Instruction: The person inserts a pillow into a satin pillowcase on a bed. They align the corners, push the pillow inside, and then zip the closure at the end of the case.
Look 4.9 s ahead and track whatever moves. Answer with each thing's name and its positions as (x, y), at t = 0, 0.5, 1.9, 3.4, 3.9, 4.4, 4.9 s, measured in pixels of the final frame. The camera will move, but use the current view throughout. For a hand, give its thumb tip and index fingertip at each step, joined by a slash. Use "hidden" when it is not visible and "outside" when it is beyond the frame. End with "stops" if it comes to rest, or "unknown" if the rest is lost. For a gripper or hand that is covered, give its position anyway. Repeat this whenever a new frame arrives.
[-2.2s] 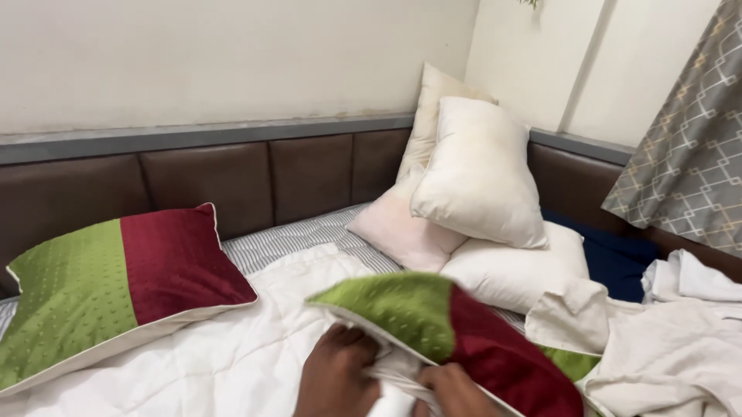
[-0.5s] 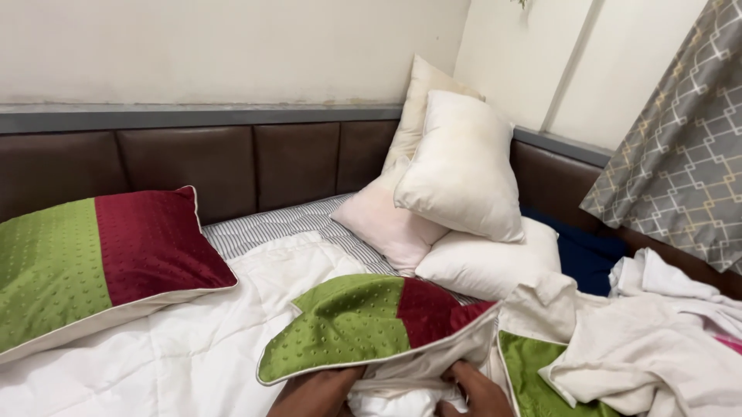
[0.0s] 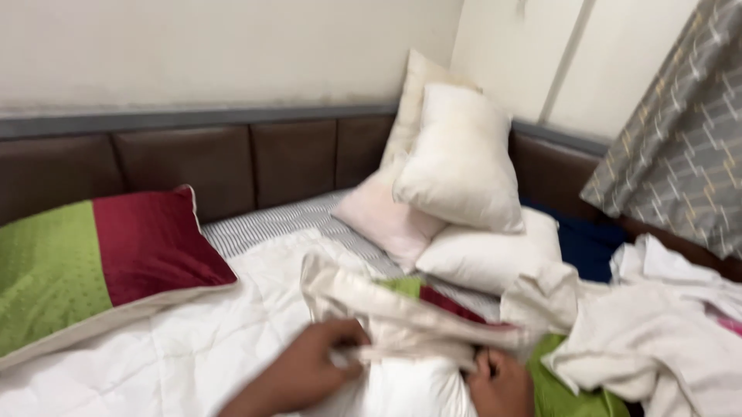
green, maroon and cream satin pillowcase: (406, 322) (419, 321) (386, 316) (369, 301) (395, 295) (394, 295) (401, 298)
white and pale pink pillow insert: (415, 390) (420, 401) (382, 392) (372, 373) (396, 377) (390, 372) (378, 381)
left hand: (352, 371)/(356, 350) (358, 380)/(364, 357) (336, 345)/(334, 334) (321, 346)/(339, 314) (343, 314)/(337, 305) (337, 328)/(334, 313) (344, 325)/(324, 317)
right hand: (464, 399)/(474, 398) (476, 375)/(493, 374) (431, 393)/(421, 361) (430, 364)/(436, 337) (465, 346)/(477, 340) (461, 350)/(464, 326) (437, 352)/(452, 351)

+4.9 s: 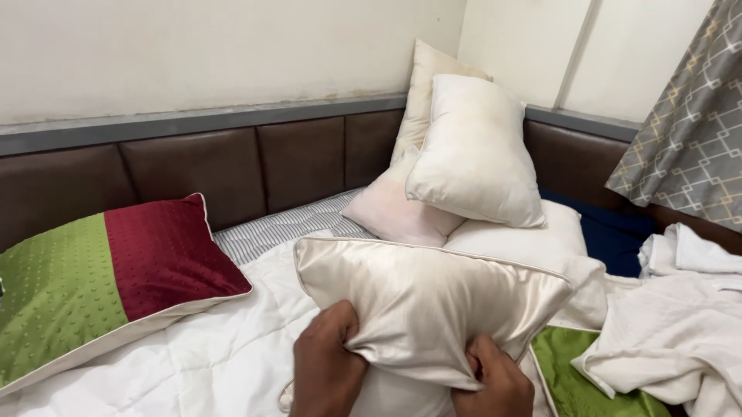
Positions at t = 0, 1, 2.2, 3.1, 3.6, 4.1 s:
green, maroon and cream satin pillowcase: (420, 307) (425, 350) (427, 337) (412, 362) (406, 362) (404, 354)
white and pale pink pillow insert: (400, 396) hidden (448, 392) (406, 408) (396, 413) outside
left hand: (362, 338)/(341, 331) (349, 362)/(357, 337) (387, 345)/(395, 330) (359, 403)/(369, 380) (311, 397)/(309, 399) outside/(305, 395)
right hand: (460, 362)/(477, 362) (478, 395)/(464, 333) (379, 402)/(393, 338) (417, 398)/(434, 378) outside unknown

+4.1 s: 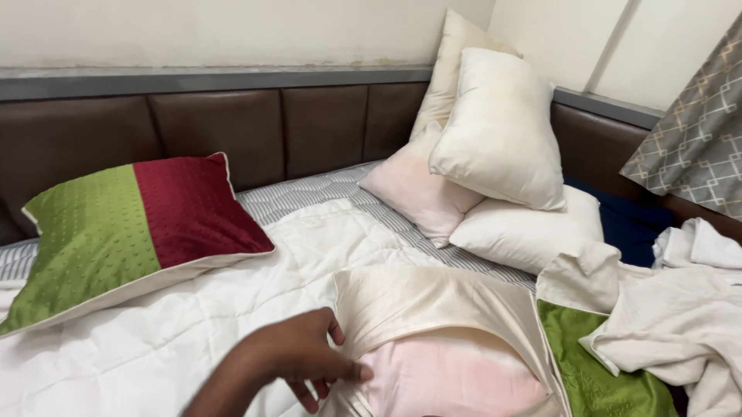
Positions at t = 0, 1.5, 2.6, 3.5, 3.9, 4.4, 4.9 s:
green, maroon and cream satin pillowcase: (435, 315) (434, 308) (373, 307) (414, 310) (416, 314) (412, 310) (401, 317)
white and pale pink pillow insert: (446, 376) (446, 357) hidden (389, 315) (399, 297) (385, 306) (373, 312)
left hand: (360, 373)/(337, 347) (357, 389)/(332, 337) (418, 338)/(385, 284) (359, 319)/(345, 301) (383, 297)/(373, 294) (393, 302)/(384, 308) (362, 274)/(357, 276)

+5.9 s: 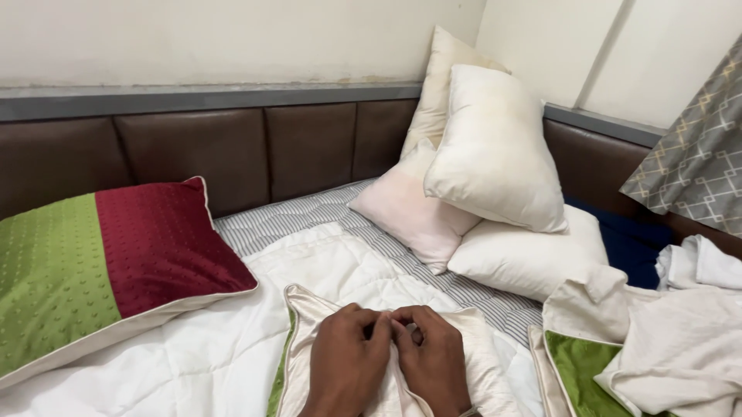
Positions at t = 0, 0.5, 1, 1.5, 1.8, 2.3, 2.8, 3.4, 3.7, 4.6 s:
left hand: (386, 315)/(383, 316) (376, 310)/(371, 312) (359, 320)/(364, 321) (360, 329)/(375, 316) (353, 332)/(382, 309) (364, 330)/(384, 316) (370, 326)/(381, 314) (371, 324)/(383, 318) (370, 324)/(383, 315) (374, 334)/(383, 317)
right hand: (394, 325)/(392, 316) (382, 315)/(379, 305) (374, 328)/(374, 320) (385, 340)/(386, 334) (389, 344)/(383, 315) (386, 338)/(384, 322) (391, 326)/(391, 317) (396, 324)/(395, 321) (395, 325)/(395, 324) (392, 336)/(393, 324)

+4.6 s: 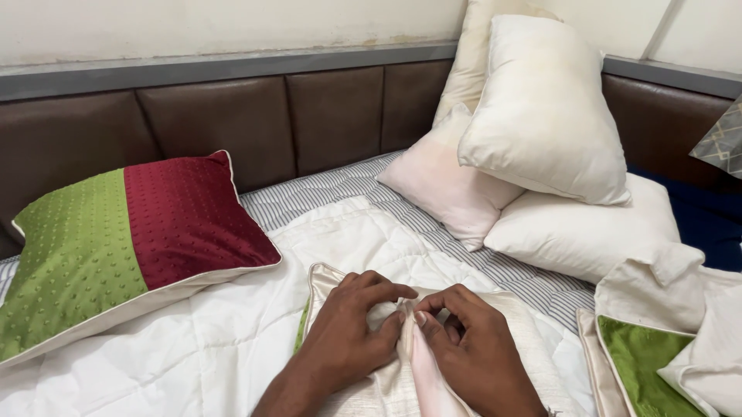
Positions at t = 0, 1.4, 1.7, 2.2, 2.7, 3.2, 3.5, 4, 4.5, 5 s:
green, maroon and cream satin pillowcase: (412, 357) (416, 352) (417, 362) (420, 394) (417, 379) (425, 375) (422, 376) (426, 361) (412, 363) (421, 364)
white and pale pink pillow insert: (428, 380) hidden hidden hidden hidden hidden hidden hidden (417, 415) (414, 414)
left hand: (400, 318)/(410, 299) (406, 318)/(416, 310) (403, 333)/(414, 323) (400, 337)/(412, 329) (399, 333)/(409, 331) (418, 365)/(391, 361) (402, 365)/(390, 379) outside/(386, 414) outside/(408, 315) (382, 406)/(420, 349)
right hand: (420, 319)/(421, 307) (433, 335)/(434, 311) (429, 338)/(428, 321) (426, 350)/(428, 343) (434, 365)/(437, 357) (447, 391)/(444, 361) (435, 401)/(444, 368) (453, 375)/(447, 357) (426, 368)/(422, 350) (426, 367)/(422, 353)

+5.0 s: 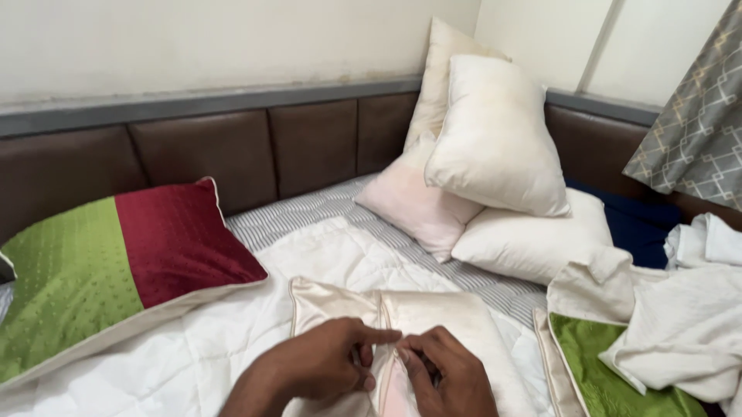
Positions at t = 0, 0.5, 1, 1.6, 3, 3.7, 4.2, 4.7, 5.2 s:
green, maroon and cream satin pillowcase: (400, 353) (397, 354) (393, 358) (400, 362) (403, 366) (410, 379) (409, 371) (398, 388) (389, 392)
right hand: (405, 355)/(401, 345) (408, 365)/(406, 353) (412, 370)/(413, 364) (420, 385)/(425, 384) (406, 389)/(397, 365) (404, 389)/(406, 378) (414, 387)/(412, 376) (411, 395)/(410, 389) outside/(412, 404)

